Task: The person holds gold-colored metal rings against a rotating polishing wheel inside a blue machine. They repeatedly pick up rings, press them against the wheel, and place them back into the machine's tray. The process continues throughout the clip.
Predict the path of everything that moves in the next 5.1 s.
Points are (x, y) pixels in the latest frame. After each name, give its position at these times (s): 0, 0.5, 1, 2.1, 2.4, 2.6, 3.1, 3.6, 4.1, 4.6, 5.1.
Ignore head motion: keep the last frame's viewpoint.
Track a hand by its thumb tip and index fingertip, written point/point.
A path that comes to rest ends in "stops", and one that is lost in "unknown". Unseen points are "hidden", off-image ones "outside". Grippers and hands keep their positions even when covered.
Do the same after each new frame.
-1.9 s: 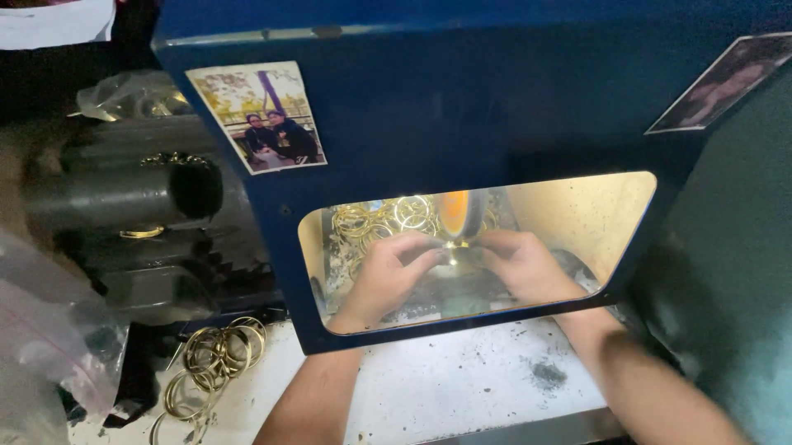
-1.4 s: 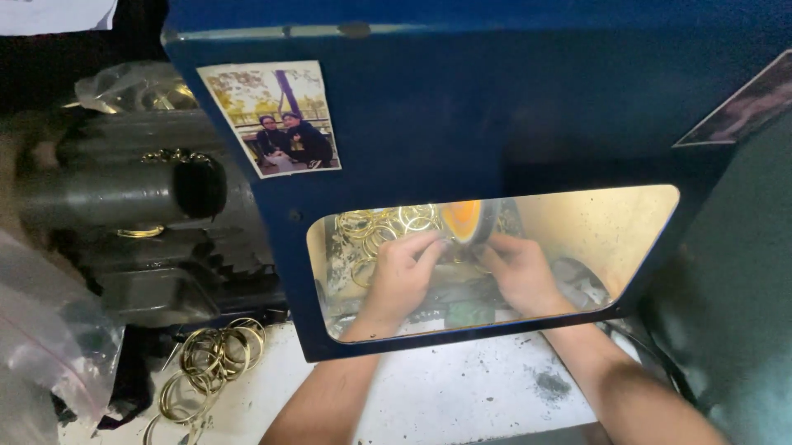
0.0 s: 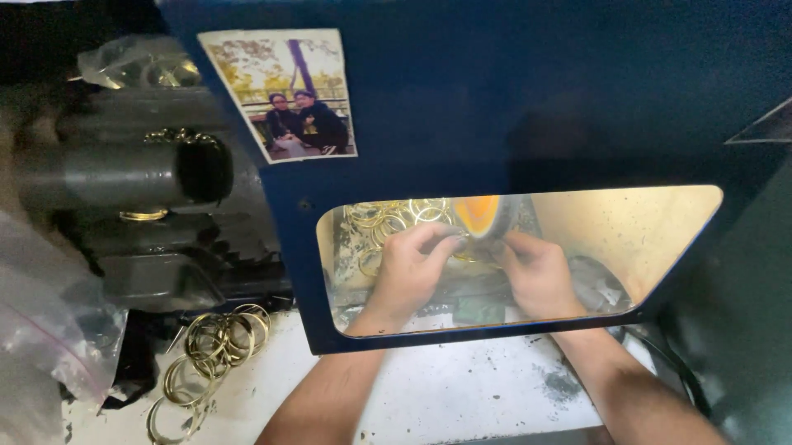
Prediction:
gold metal bangle: (480, 250) (482, 253) (472, 265) (445, 257) (445, 258) (451, 258) (481, 254) stops
green polishing compound bar: (479, 309) (479, 309) (479, 309) (471, 251) (478, 283) (480, 316) stops
left hand: (458, 235)/(464, 233) (459, 238)/(462, 233) (459, 268)/(466, 254) (450, 253)/(451, 237) (447, 258)/(450, 235) (450, 263)/(453, 242) (463, 250)/(466, 239) (456, 239)/(464, 236) (460, 262)/(464, 231) (459, 240)/(463, 230) (460, 239)/(464, 232)
right hand: (496, 247)/(485, 242) (492, 240)/(482, 248) (492, 269)/(486, 265) (470, 255)/(475, 241) (473, 284)/(487, 261) (463, 307)/(469, 269) (495, 255)/(483, 243) (490, 248)/(479, 241) (497, 256)/(487, 249) (494, 250)/(482, 243) (491, 245)/(480, 235)

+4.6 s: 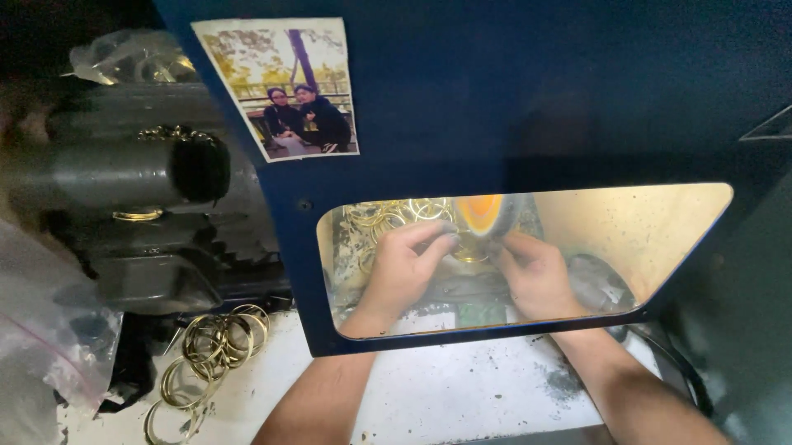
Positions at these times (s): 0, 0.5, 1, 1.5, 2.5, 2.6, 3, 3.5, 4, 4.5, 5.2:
gold metal bangle: (474, 248) (476, 248) (474, 254) (477, 261) (477, 250) (478, 249) (477, 253) (473, 247) (474, 247) (473, 266) (477, 250)
left hand: (455, 238)/(460, 228) (457, 237)/(461, 229) (460, 254)/(465, 241) (465, 269)/(473, 259) (456, 239)/(465, 231) (457, 240)/(466, 231) (460, 247)/(463, 236) (452, 238)/(453, 229) (451, 234)/(452, 229) (463, 274)/(469, 262) (458, 236)/(470, 242)
right hand: (491, 248)/(479, 240) (488, 242)/(477, 232) (495, 259)/(488, 250) (498, 261)/(491, 260) (494, 246)/(478, 237) (494, 245)/(480, 236) (496, 255)/(484, 245) (494, 249)/(479, 247) (496, 245)/(484, 261) (492, 266)/(484, 264) (490, 248)/(480, 250)

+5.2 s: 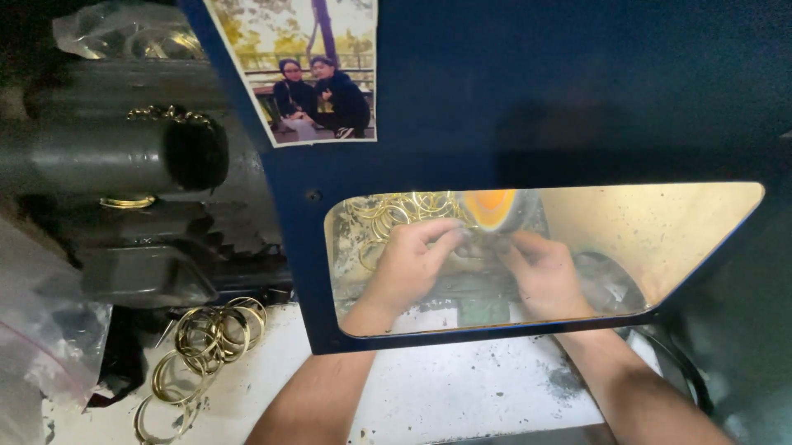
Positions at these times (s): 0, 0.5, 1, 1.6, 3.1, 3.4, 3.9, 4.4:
gold metal bangle: (481, 245) (478, 267) (475, 266) (486, 261) (489, 255) (484, 253) stops
left hand: (464, 231)/(475, 237) (469, 269)/(478, 254) (464, 261)/(473, 248) (477, 254)/(475, 255) (474, 256)/(470, 282) (472, 258)/(476, 281) (471, 256)/(484, 272) (472, 255)/(480, 267)
right hand: (494, 243)/(484, 245) (487, 285)/(487, 288) (491, 292)/(492, 295) (486, 288)/(482, 287) (480, 268)/(479, 267) (485, 257)/(479, 257) (484, 250)/(480, 252) (483, 247)/(480, 255)

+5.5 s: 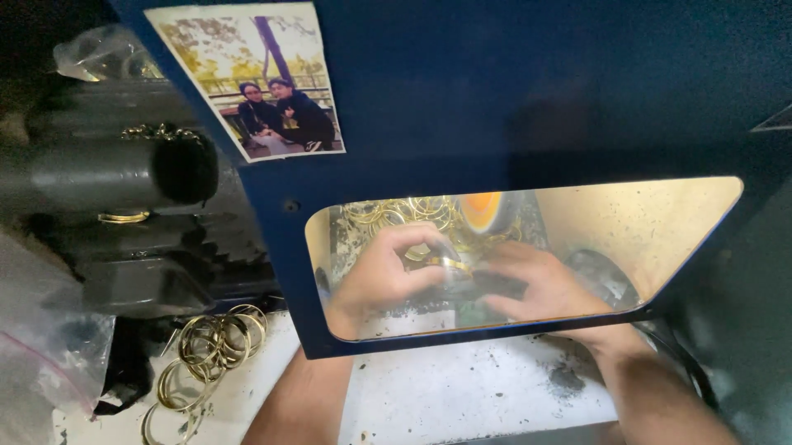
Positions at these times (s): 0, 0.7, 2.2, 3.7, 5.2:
gold metal bangle: (445, 263) (430, 247) (450, 255) (478, 248) (472, 243)
green polishing compound bar: (469, 309) (471, 252) (469, 322) stops
left hand: (450, 271)/(455, 259) (440, 251)/(439, 240) (465, 269)/(463, 257) (461, 242)/(468, 239) (451, 235)/(452, 226)
right hand: (482, 293)/(467, 269) (466, 257)/(473, 239) (482, 271)/(473, 255) (496, 249)/(484, 232) (492, 246)/(481, 240)

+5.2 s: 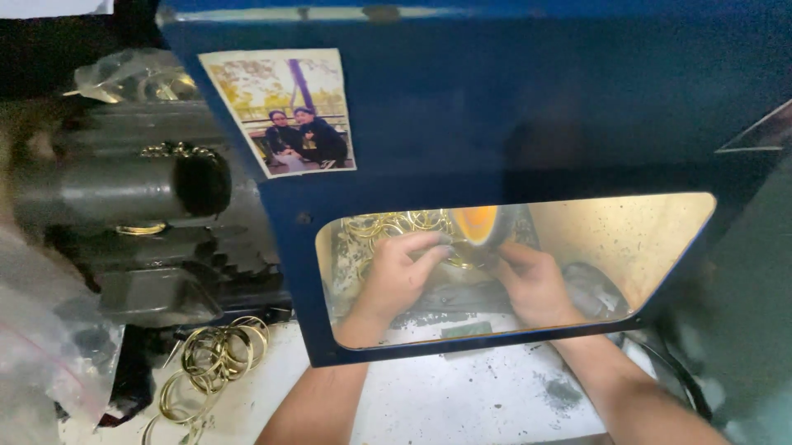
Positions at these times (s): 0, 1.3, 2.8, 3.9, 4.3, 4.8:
gold metal bangle: (470, 256) (469, 278) (476, 267) (472, 263) stops
left hand: (449, 248)/(450, 239) (455, 279)/(461, 272) (460, 273)/(464, 260) (451, 258)/(460, 249) (458, 258)/(460, 246) (450, 250)/(452, 242)
right hand: (489, 259)/(478, 253) (496, 286)/(489, 283) (493, 271)/(484, 262) (488, 263)/(480, 247) (498, 271)/(485, 249) (495, 264)/(487, 250)

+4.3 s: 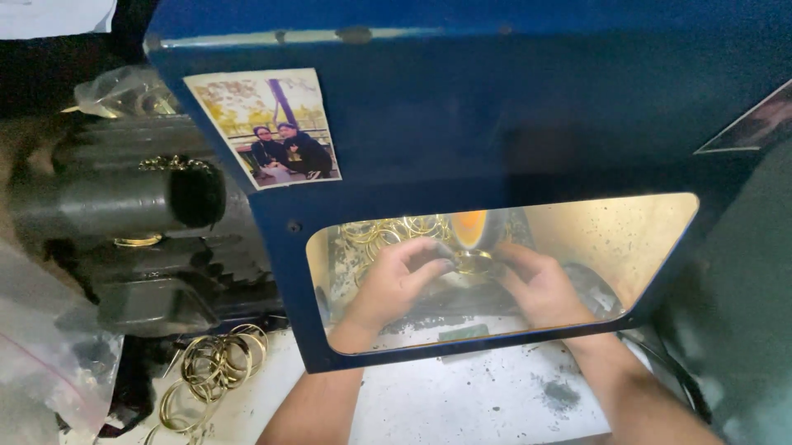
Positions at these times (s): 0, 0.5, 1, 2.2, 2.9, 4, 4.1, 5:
right hand: (493, 272)/(480, 250) (491, 266)/(483, 251) (473, 293)/(464, 278) (463, 273)/(461, 267) (497, 268)/(488, 245) (489, 271)/(478, 253) (485, 267)/(474, 255) (490, 269)/(476, 247)

